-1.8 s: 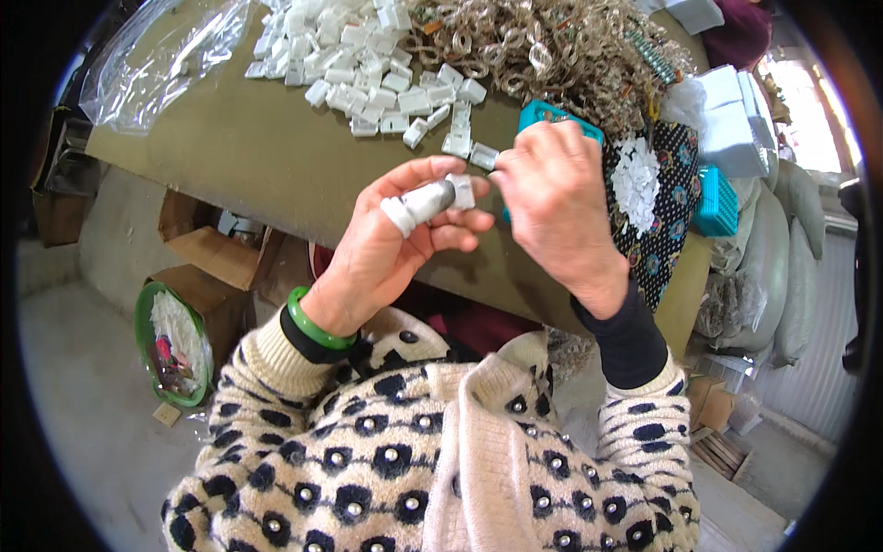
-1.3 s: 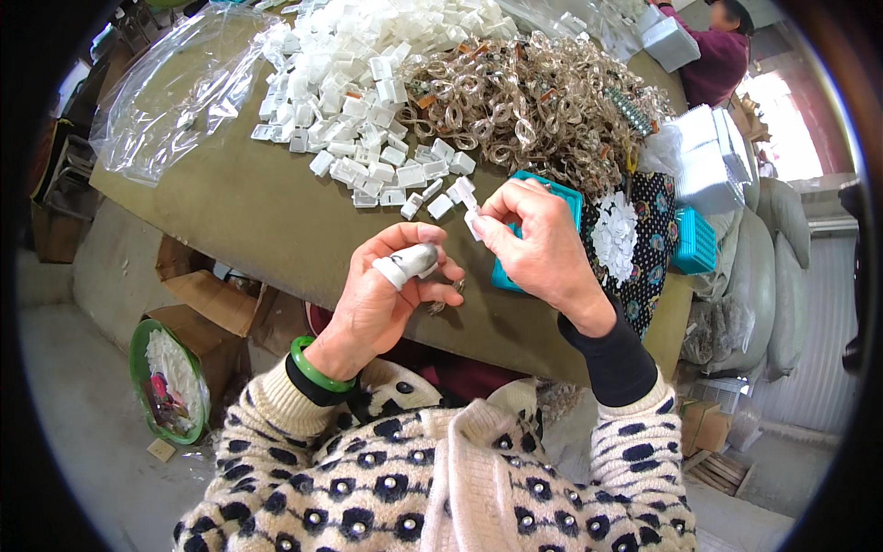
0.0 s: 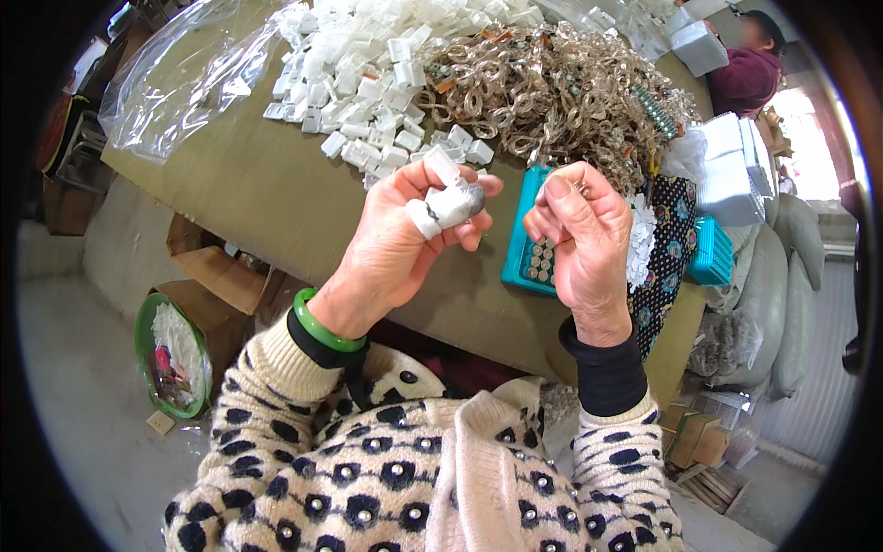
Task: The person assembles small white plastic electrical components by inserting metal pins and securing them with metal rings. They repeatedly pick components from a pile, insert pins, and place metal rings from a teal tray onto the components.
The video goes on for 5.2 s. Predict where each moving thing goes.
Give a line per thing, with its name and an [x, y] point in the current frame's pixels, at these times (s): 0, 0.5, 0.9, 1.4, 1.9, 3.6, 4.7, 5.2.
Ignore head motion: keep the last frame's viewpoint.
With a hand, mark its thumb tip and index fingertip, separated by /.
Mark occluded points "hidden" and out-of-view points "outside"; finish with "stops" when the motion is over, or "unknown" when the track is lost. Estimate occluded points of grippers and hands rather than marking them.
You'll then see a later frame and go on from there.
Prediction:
small white hinged plastic case: [446, 170] [434, 189] [431, 219] [453, 231] [457, 219] [477, 243] [496, 269] [508, 254]
coiled wire with metal pins: [579, 188] [540, 258] [523, 283] [558, 281] [564, 288] [533, 298] [491, 324] [476, 314]
left hand: [466, 188]/[476, 177] [459, 216]/[465, 201] [460, 243]/[458, 219] [479, 256]/[474, 240] [480, 249]/[484, 214] [462, 246]/[474, 246] [495, 277]/[493, 270] [497, 265]/[505, 251]
right hand: [553, 182]/[543, 196] [503, 250]/[502, 244] [498, 261]/[504, 256] [513, 270]/[521, 270] [522, 260]/[530, 254] [499, 271]/[508, 271] [561, 225]/[568, 222] [577, 235]/[572, 224]

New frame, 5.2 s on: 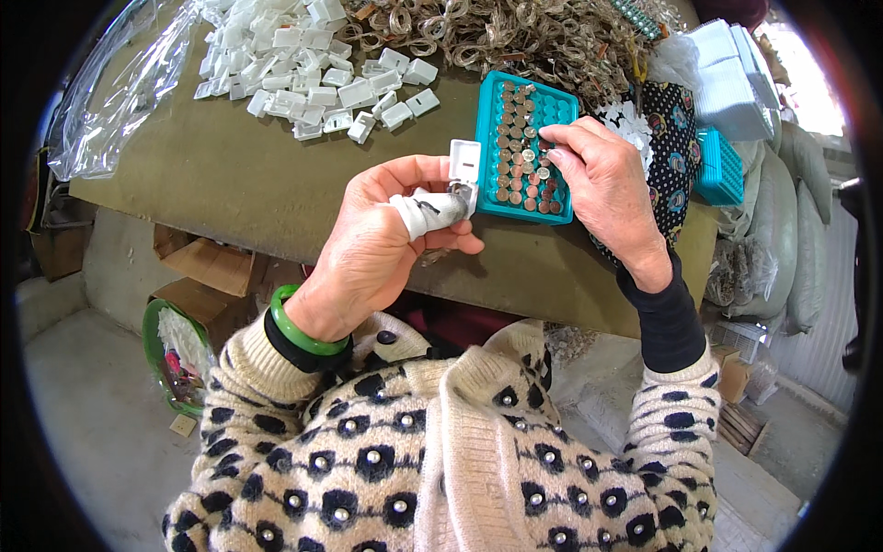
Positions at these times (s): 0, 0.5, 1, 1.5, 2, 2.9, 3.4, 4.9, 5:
small white hinged plastic case: [464, 178] [464, 174] [464, 170] [476, 180] [491, 188] [481, 170] [474, 165] [453, 155] [454, 159]
coiled wire with metal pins: [436, 254] [438, 253] [431, 249] [441, 260] [453, 267] [459, 260] [450, 264] stops
silver button cell battery: hidden hidden [546, 142] [473, 195] [489, 206] [483, 197] hidden hidden hidden
silver button cell battery: hidden hidden hidden hidden hidden [540, 148] [485, 176] hidden hidden
left hand: [449, 192]/[462, 175] [454, 197]/[465, 163] [458, 199]/[466, 161] [471, 212]/[474, 176] [481, 214]/[487, 181] [447, 184]/[473, 157] [443, 190]/[461, 162] [428, 179]/[447, 152] [427, 183]/[446, 155]
right hand: [556, 150]/[548, 138] [549, 147]/[542, 135] [553, 144]/[554, 136] [482, 201]/[486, 188] [507, 210]/[512, 201] [550, 156]/[541, 137] [490, 176]/[491, 163] [463, 230]/[453, 186] [481, 225]/[467, 178]

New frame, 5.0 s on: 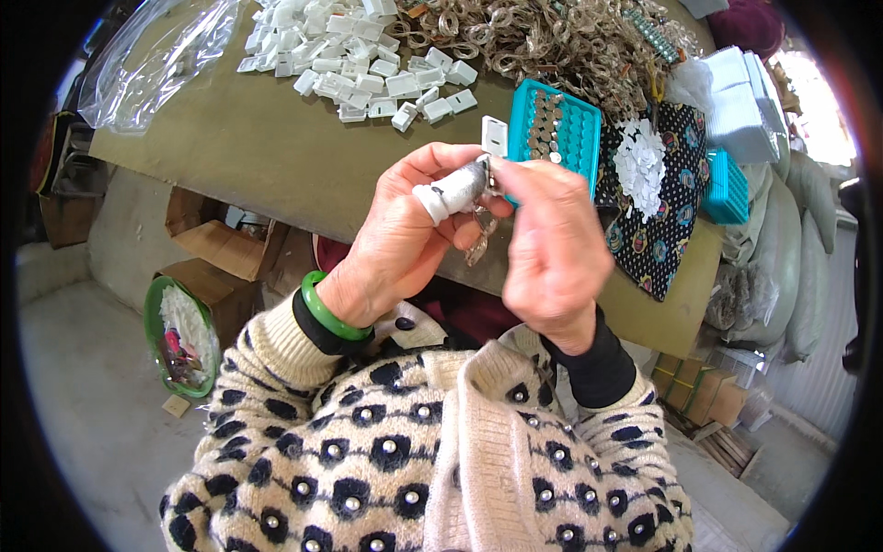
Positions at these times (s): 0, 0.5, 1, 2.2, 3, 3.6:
small white hinged plastic case: [493, 152] [502, 173] [501, 183] [498, 197] [503, 210] [498, 208]
coiled wire with metal pins: [479, 244] [467, 259] [482, 269] hidden hidden hidden
thin white plastic tab: hidden hidden hidden [625, 206] [523, 210] [513, 205]
left hand: [468, 170]/[485, 149] [464, 177]/[483, 161] [465, 178]/[476, 162] [467, 191]/[493, 167] [480, 199]/[506, 179] [470, 196]/[498, 176]
right hand: [514, 213]/[508, 166] [521, 158]/[520, 137] [491, 205]/[492, 159] [624, 219]/[630, 212] [539, 210]/[542, 204] [528, 208]/[531, 202]

